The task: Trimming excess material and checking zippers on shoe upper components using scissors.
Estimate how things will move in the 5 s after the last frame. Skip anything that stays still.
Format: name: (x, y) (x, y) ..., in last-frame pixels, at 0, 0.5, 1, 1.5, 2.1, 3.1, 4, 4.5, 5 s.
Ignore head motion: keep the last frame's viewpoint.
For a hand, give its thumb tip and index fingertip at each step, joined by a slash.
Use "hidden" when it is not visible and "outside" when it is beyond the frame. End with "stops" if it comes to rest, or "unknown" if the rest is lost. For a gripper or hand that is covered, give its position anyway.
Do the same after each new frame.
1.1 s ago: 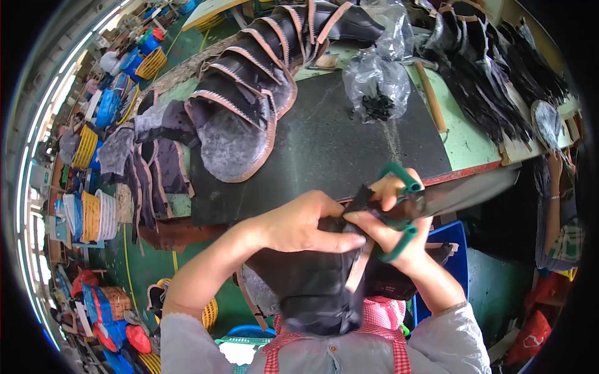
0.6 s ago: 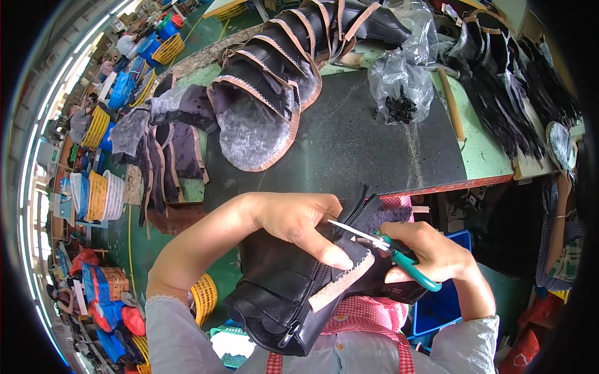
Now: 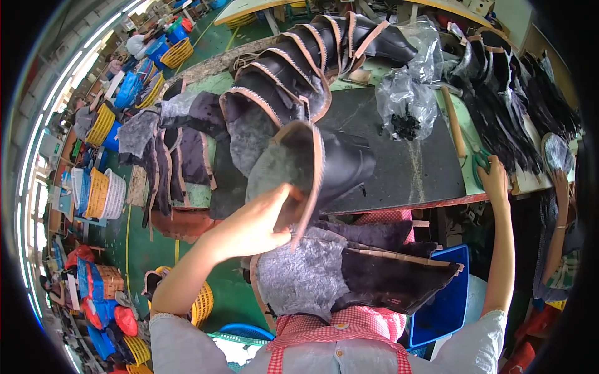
black fur-lined boot upper: (311, 173) (263, 172) (238, 134) (229, 143) stops
black fur-lined boot upper: (342, 276) (342, 276) (342, 276) (329, 266) (318, 255) (332, 269) (312, 266) (319, 276) (318, 287)
left hand: (289, 224)/(296, 195) (274, 193)/(246, 164) (246, 116)/(250, 108) (273, 288)/(284, 274) (316, 283)/(313, 276) (310, 298)/(311, 297) (288, 316)/(293, 311) (275, 324)/(272, 321) (256, 309)/(267, 284)
right hand: (482, 166)/(489, 157) (409, 195)/(404, 179) (343, 258)/(337, 233) (310, 314)/(314, 272) (322, 275)/(313, 263) (397, 138)/(393, 123) (300, 299)/(316, 273) (308, 311)/(309, 304) (294, 335)/(292, 326)

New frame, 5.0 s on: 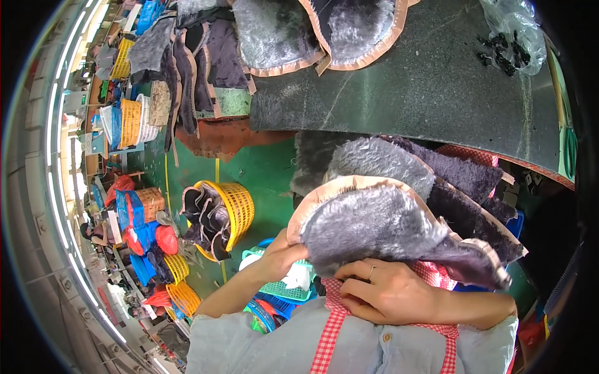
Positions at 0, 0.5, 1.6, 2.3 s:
black fur-lined boot upper: (384, 229) (396, 214) (393, 203) (403, 203)
left hand: (306, 253)/(324, 220) (329, 247)/(345, 221) (350, 225)/(355, 209) (362, 213)/(362, 206)
right hand: (349, 299)/(349, 290) (325, 276)/(366, 260) (380, 229)/(388, 236) (377, 227)/(385, 238)

